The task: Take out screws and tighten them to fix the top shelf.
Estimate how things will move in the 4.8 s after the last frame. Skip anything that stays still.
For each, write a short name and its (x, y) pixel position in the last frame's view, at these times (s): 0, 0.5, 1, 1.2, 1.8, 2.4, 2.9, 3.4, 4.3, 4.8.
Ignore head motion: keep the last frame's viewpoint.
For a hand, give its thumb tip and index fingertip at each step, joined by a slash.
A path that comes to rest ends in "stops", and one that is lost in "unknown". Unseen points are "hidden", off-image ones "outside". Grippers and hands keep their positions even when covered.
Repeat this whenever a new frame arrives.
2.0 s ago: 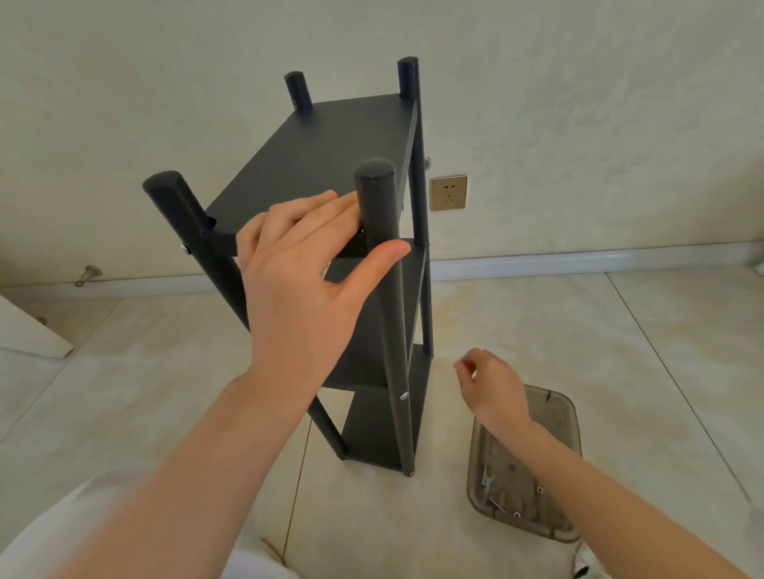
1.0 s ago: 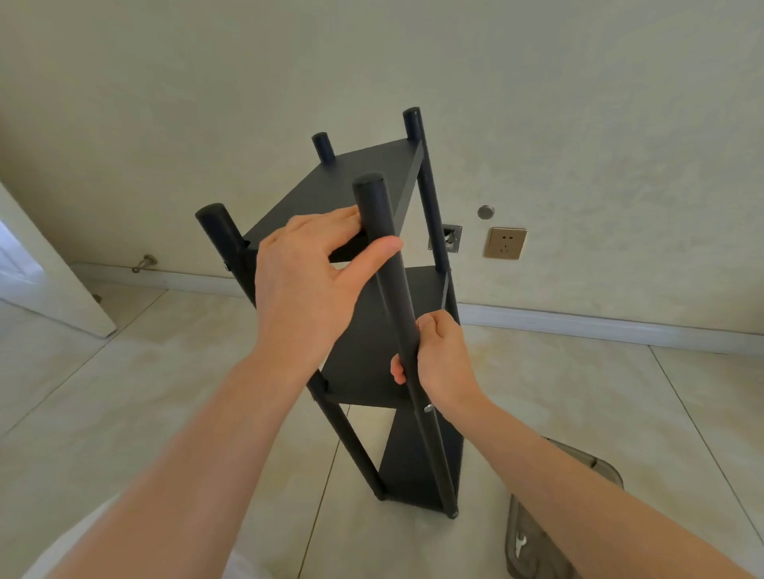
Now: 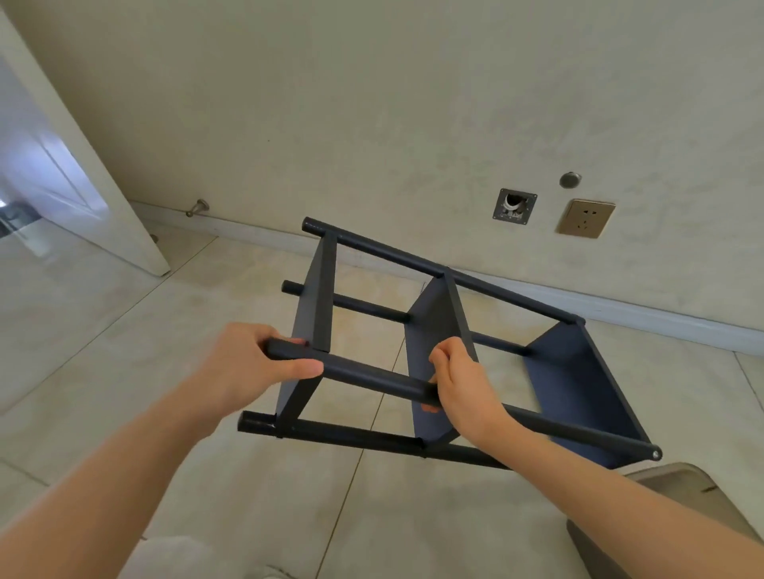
black three-tier shelf rack: (439, 352) (459, 378) (468, 397) (468, 397) (467, 401) (459, 396) (462, 399) (464, 398) (464, 388) (463, 387)
left hand: (319, 363)/(300, 363) (347, 437)/(333, 432) (363, 470)/(349, 463) (363, 473)/(347, 468) (369, 477)/(348, 467) (371, 479)/(344, 472) (369, 500)/(348, 445) (371, 489)/(353, 408) (372, 490)/(357, 410) (371, 489)/(357, 413)
right hand: (431, 361)/(430, 360) (444, 405)/(443, 413) (450, 434)/(451, 444) (447, 434)/(451, 448) (375, 334)/(375, 341) (356, 326)/(358, 339) (356, 333)/(357, 346) (360, 325)/(359, 333) (360, 467)/(357, 473) (360, 471)/(357, 476)

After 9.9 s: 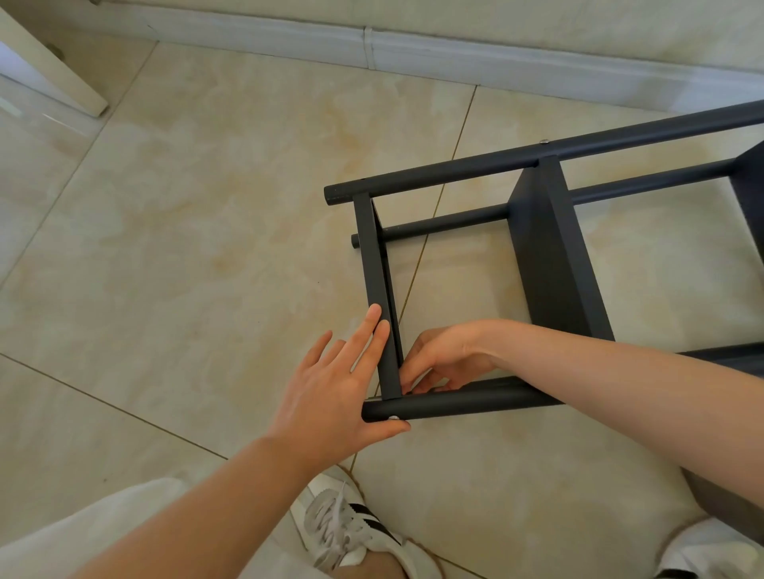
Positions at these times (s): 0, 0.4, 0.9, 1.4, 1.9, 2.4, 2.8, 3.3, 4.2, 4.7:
black three-tier shelf rack: (560, 263) (560, 264) (560, 264) (562, 263) (560, 262) (561, 263) (560, 265) (561, 271) (576, 289) (582, 286)
left hand: (410, 424)/(384, 322) (406, 425)/(377, 326) (406, 423)/(378, 326) (410, 421)/(380, 322) (410, 422)/(378, 323) (410, 421)/(379, 322) (412, 422)/(385, 314) (413, 411)/(382, 314) (399, 392)/(394, 393) (384, 377)/(397, 389)
right hand: (395, 388)/(389, 393) (394, 389)/(386, 394) (388, 380)/(386, 391) (387, 385)/(382, 390) (388, 385)/(382, 394) (393, 384)/(388, 394) (389, 384)/(389, 390) (413, 394)/(402, 394) (459, 396)/(407, 373) (462, 384)/(408, 364)

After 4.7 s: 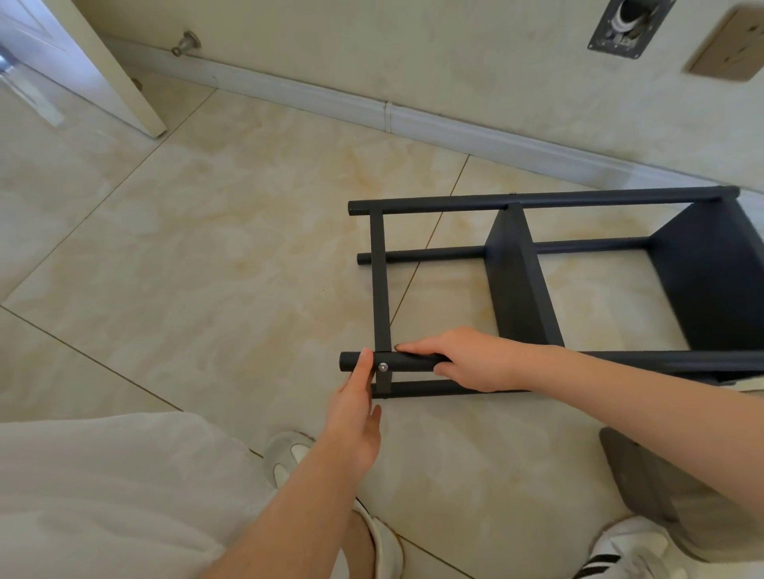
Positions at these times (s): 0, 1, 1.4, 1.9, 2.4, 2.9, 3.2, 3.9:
black three-tier shelf rack: (525, 293) (558, 110) (648, 38) (669, 29) (573, 87) (549, 120) (558, 127) (684, 105)
left hand: (374, 352)/(383, 364) outside outside unknown
right hand: (434, 361)/(394, 345) (490, 26)/outside outside outside outside outside outside outside

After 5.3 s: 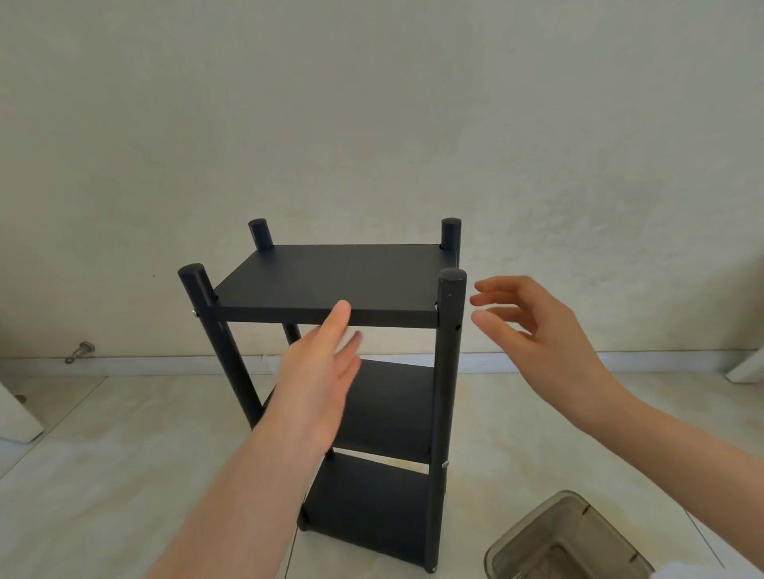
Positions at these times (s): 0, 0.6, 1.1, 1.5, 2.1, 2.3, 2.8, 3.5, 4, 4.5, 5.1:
black three-tier shelf rack: (364, 404) (353, 400) (358, 406) (358, 410) (363, 408) (361, 410) (366, 416) (364, 416) (363, 419) (372, 414) (383, 401)
translucent gray plastic bin: (567, 549) (567, 549) (567, 549) (567, 549) (567, 549) (567, 549) outside (538, 553) (505, 565) stops
left hand: (350, 304)/(344, 312) (432, 307)/(442, 313) (430, 319)/(448, 323) (433, 324)/(452, 329) (436, 322)/(452, 329) (439, 331)/(448, 325) (441, 328)/(456, 333) (438, 331)/(449, 329) (440, 331)/(455, 334) (440, 331)/(455, 336) (443, 337)/(455, 334)
right hand: (476, 309)/(477, 287) (470, 295)/(452, 259) (460, 299)/(448, 271) (459, 302)/(453, 275) (481, 300)/(469, 283) (502, 354)/(493, 355) (503, 547)/(517, 570) outside outside outside outside

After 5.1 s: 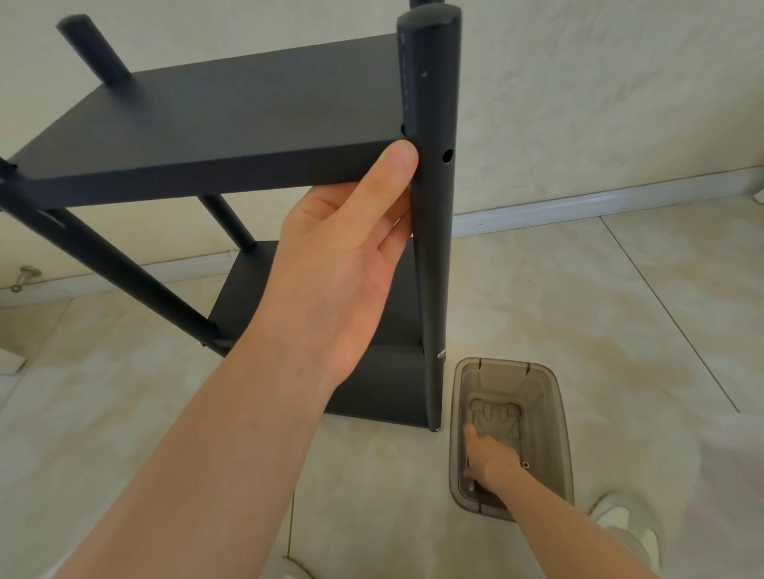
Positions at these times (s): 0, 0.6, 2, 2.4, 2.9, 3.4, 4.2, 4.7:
black three-tier shelf rack: (316, 294) (322, 294) (294, 310) stops
long silver screw: hidden hidden (462, 196) (488, 182) (486, 173) (466, 166) (461, 163) (460, 167)
left hand: (409, 165)/(431, 153) (409, 165)/(433, 155) (392, 173)/(411, 167) (393, 162)/(412, 151) (392, 163)/(413, 154) (395, 160)/(419, 159) (394, 159)/(417, 149) (394, 161)/(418, 149)
right hand: (470, 470)/(467, 436) (472, 451)/(473, 434) (461, 233)/(451, 195) (468, 218)/(475, 175) (463, 205)/(514, 177) (444, 190)/(481, 175) (437, 173)/(465, 160) (437, 180)/(465, 168)

